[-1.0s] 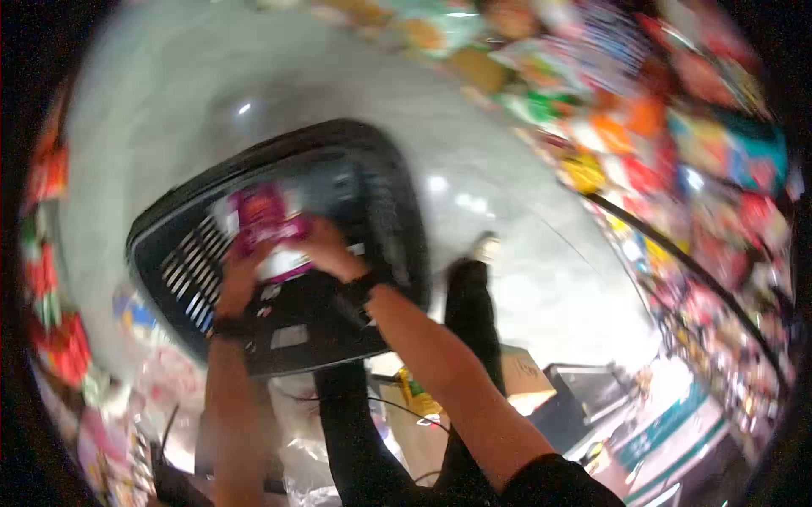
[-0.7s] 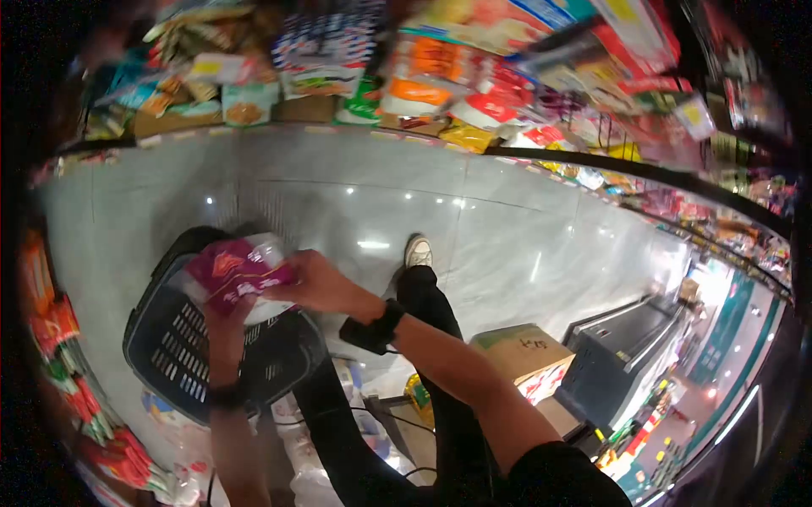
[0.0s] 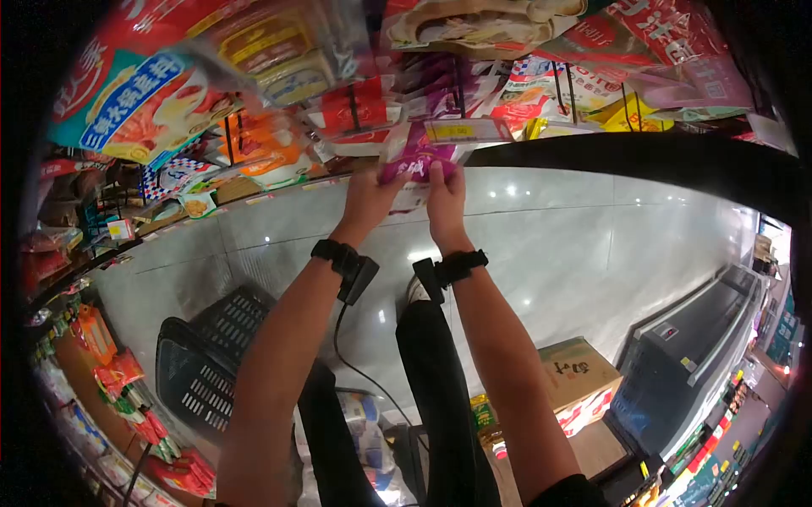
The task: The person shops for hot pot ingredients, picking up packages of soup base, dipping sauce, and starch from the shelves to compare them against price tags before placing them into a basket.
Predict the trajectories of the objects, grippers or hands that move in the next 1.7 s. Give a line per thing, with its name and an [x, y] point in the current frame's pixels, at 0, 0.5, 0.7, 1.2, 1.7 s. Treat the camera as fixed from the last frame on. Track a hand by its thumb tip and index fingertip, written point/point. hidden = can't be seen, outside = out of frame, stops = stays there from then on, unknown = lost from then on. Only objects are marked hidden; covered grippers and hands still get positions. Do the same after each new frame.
purple and white packet: [420, 161] [421, 128] [425, 117] hidden hidden
left hand: [408, 176]/[400, 174] [424, 139]/[414, 140] [421, 135]/[409, 124] [326, 319]/[320, 301] [205, 438]/[198, 428]
right hand: [436, 162]/[434, 157] [446, 139]/[449, 128] [451, 118]/[448, 116] [373, 312]/[374, 296] [237, 385]/[243, 358]

